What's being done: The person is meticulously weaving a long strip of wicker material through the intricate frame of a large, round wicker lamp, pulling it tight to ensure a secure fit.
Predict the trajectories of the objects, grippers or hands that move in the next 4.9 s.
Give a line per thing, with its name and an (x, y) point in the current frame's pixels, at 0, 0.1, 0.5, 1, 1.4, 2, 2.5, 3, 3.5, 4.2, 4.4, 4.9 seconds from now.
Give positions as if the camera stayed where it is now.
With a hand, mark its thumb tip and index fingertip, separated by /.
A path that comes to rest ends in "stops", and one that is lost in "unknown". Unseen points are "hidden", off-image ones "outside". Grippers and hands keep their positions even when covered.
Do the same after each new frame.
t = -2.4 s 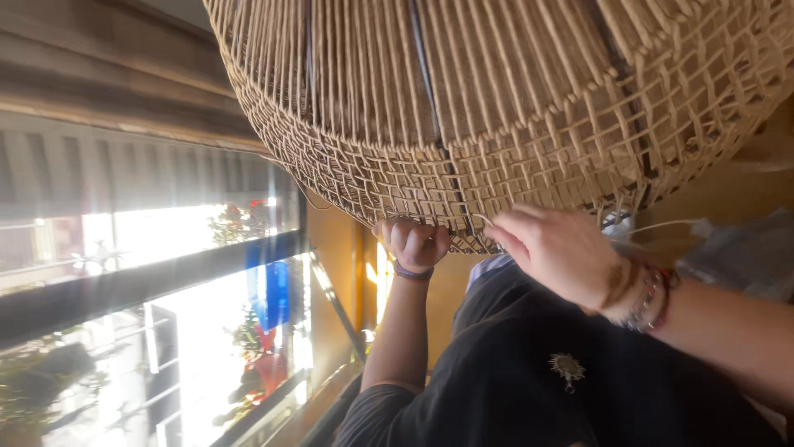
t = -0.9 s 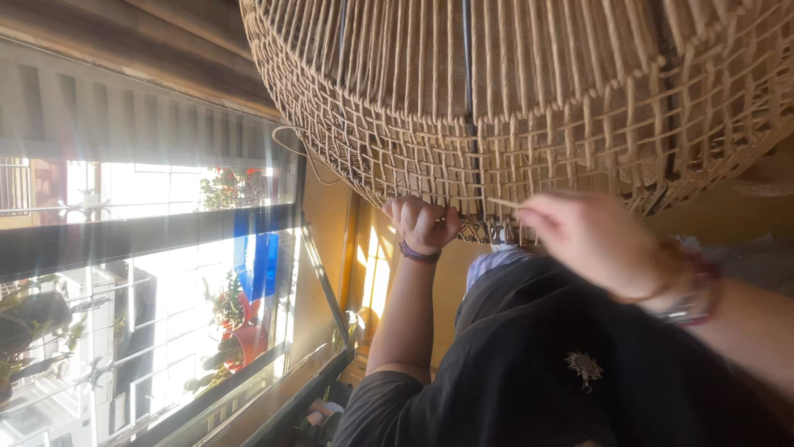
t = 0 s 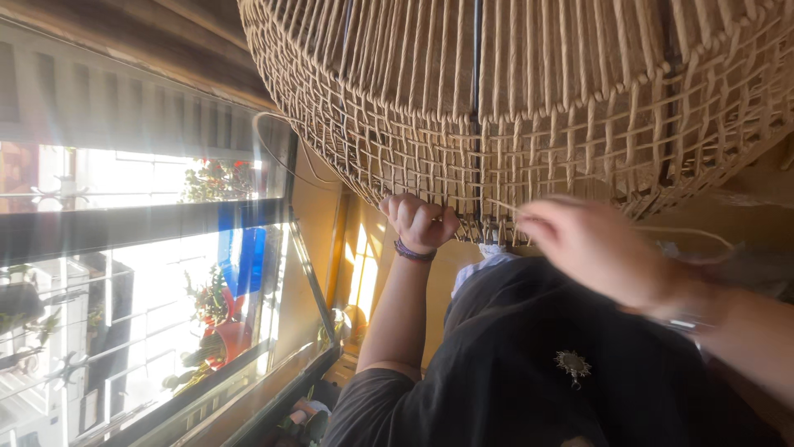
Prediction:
long thin wicker strip: (509, 209) (517, 204) (508, 208) (507, 210) (564, 222) (502, 208) (506, 206) (499, 207) (509, 202) (615, 241) (502, 211) (502, 214)
right hand: (523, 230)/(513, 213) (528, 219)/(522, 218) (512, 236)/(512, 219) (515, 222)/(506, 217) (591, 252)/(580, 218) (503, 220)/(512, 222) (517, 219)/(513, 221) (499, 225)/(507, 232) (516, 214)/(520, 221) (683, 259)/(666, 268) (511, 233)/(502, 220) (510, 226)/(509, 231)

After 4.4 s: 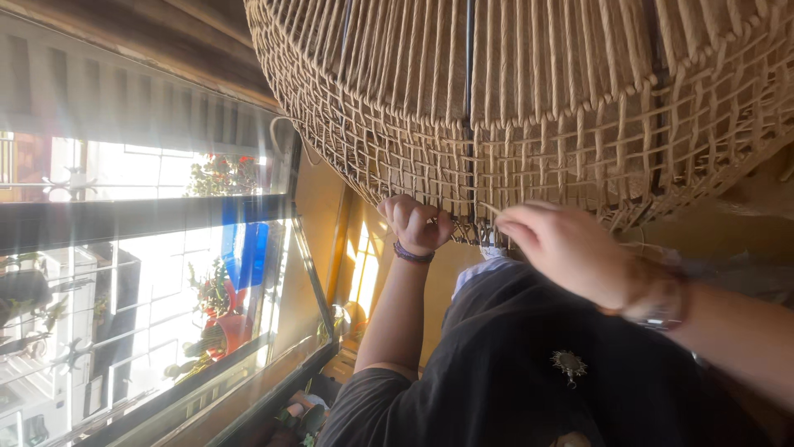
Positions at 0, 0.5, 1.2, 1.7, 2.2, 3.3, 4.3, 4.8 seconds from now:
long thin wicker strip: (495, 211) (495, 214) (594, 228) (580, 224) (591, 221) (625, 234) (606, 224) (610, 230)
right hand: (502, 233)/(494, 219) (502, 226)/(502, 231) (629, 258)/(620, 254) (624, 244)/(605, 239) (627, 243)/(616, 231) (667, 246)/(662, 265) (643, 242)/(626, 239) (638, 248)/(624, 249)

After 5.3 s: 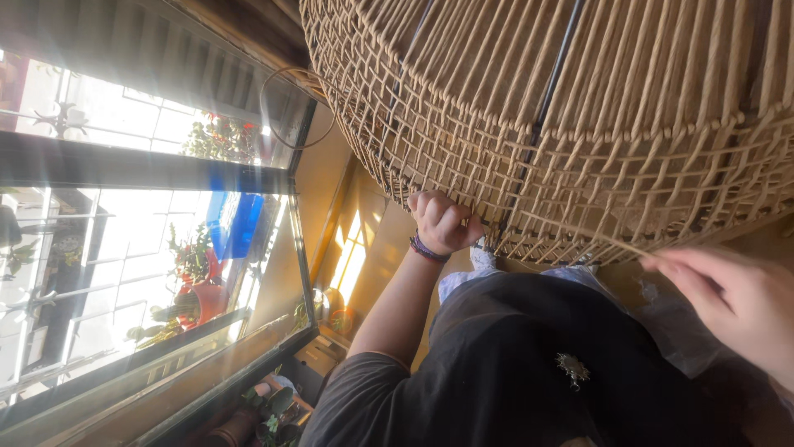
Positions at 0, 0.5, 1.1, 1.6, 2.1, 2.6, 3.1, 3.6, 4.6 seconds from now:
long thin wicker strip: (623, 246) (635, 247) (547, 225) (558, 232) (559, 231) (686, 269) (553, 224) (583, 232) (614, 243)
large round wicker lampshade: (553, 109) (553, 109) (553, 109) (553, 109) (553, 109) (553, 109) (553, 109) (562, 114) (494, 96)
left hand: (470, 211)/(464, 216) (470, 209)/(463, 213) (314, 78)/(275, 42) (317, 110)/(319, 113) (465, 208)/(440, 199) (461, 210)/(444, 198) (466, 203)/(445, 195) (460, 212)/(441, 197) (290, 93)/(336, 83)
right hand: (666, 270)/(649, 256) (674, 270)/(656, 266) (531, 227)/(573, 249) (572, 237)/(612, 270) (582, 257)/(576, 244) (737, 281)/(728, 307) (548, 249)/(580, 258) (607, 244)/(611, 263) (640, 252)/(656, 269)

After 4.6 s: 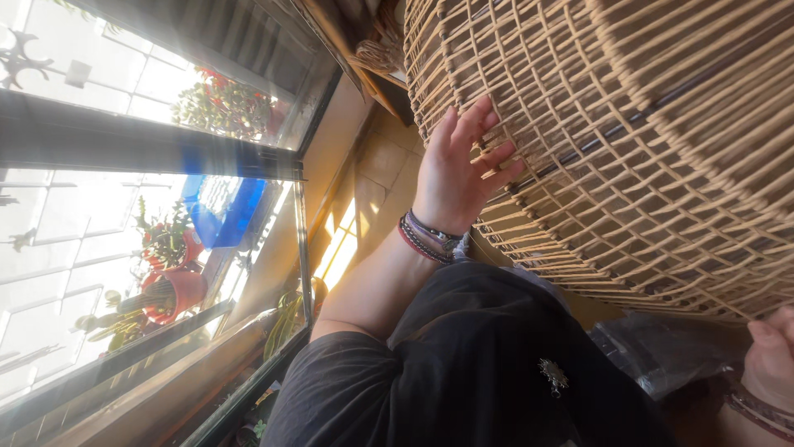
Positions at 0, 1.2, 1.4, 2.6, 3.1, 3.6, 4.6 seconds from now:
long thin wicker strip: (726, 308) (748, 309) (747, 307) (747, 314) (748, 308) (738, 305) (735, 305)
large round wicker lampshade: (614, 130) (645, 171) (649, 175) (660, 162) (656, 151) (625, 158) (630, 145)
left hand: (453, 110)/(491, 100) (520, 205)/(560, 193) (534, 230)/(568, 212) (638, 285)/(641, 249) (579, 255)/(584, 207) (551, 242)/(560, 199) (529, 201)/(526, 167)
right hand: (759, 324)/(776, 344) (770, 315)/outside (769, 312)/outside (767, 320)/outside (772, 311)/outside (756, 303)/outside (761, 311)/(786, 351)

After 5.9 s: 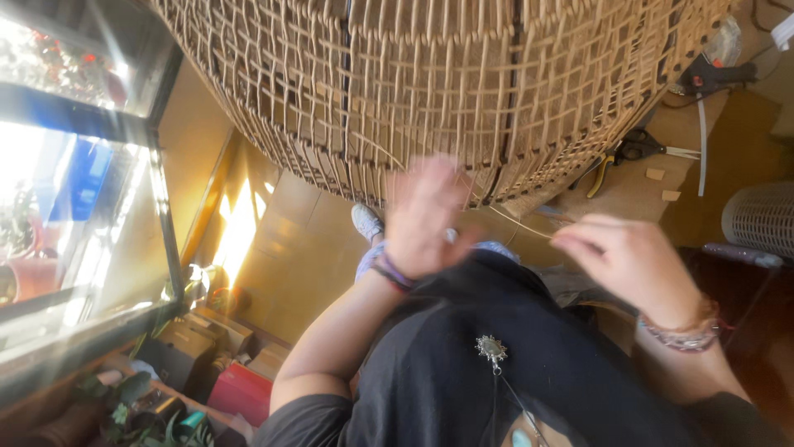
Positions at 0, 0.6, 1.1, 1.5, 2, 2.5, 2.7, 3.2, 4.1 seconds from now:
long thin wicker strip: (521, 225) (560, 283) (506, 273) (428, 287) (401, 291) (376, 335) (388, 311) (410, 301) (386, 320)
left hand: (479, 229)/(468, 177) (540, 282)/(547, 281) (387, 270)/(379, 279) (322, 270)/(342, 267) (315, 255)/(320, 229) (354, 364)/(376, 309) (308, 251)/(329, 244) (296, 239)/(296, 233) (365, 314)/(388, 281)
right hand: (559, 245)/(554, 240) (583, 295)/(584, 291) (620, 292)/(615, 286) (516, 328)/(515, 321) (456, 361)/(461, 356) (387, 349)/(392, 347) (439, 388)/(441, 380) (454, 374)/(459, 370) (394, 342)/(399, 341)

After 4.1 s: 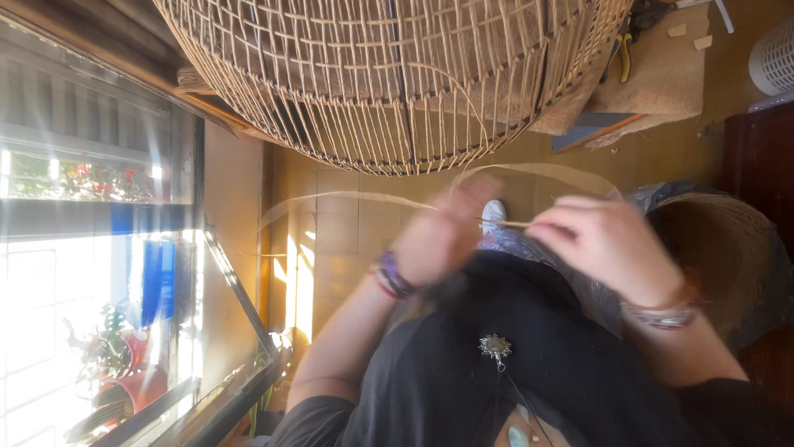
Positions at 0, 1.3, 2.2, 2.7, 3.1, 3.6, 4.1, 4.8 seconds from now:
long thin wicker strip: (511, 223) (680, 89) (648, 54) (663, 45) (544, 101) (402, 77) (424, 94) (431, 89)
yellow and black needle-nose pliers: (623, 47) (623, 47) (600, 63) (676, 37) (541, 136) (474, 134) (454, 119) (534, 115)
left hand: (484, 236)/(495, 190) (608, 111)/(611, 108) (648, 60)/(646, 73) (669, 51)/(639, 27) (556, 105)/(541, 112) (398, 80)/(389, 84) (407, 70)/(400, 79) (399, 75)/(393, 84)
right hand: (532, 232)/(535, 232) (729, 69)/(726, 78) (600, 75)/(614, 76) (681, 58)/(698, 61) (554, 168)/(551, 168) (491, 164)/(477, 170) (464, 151)/(448, 159) (537, 137)/(552, 126)

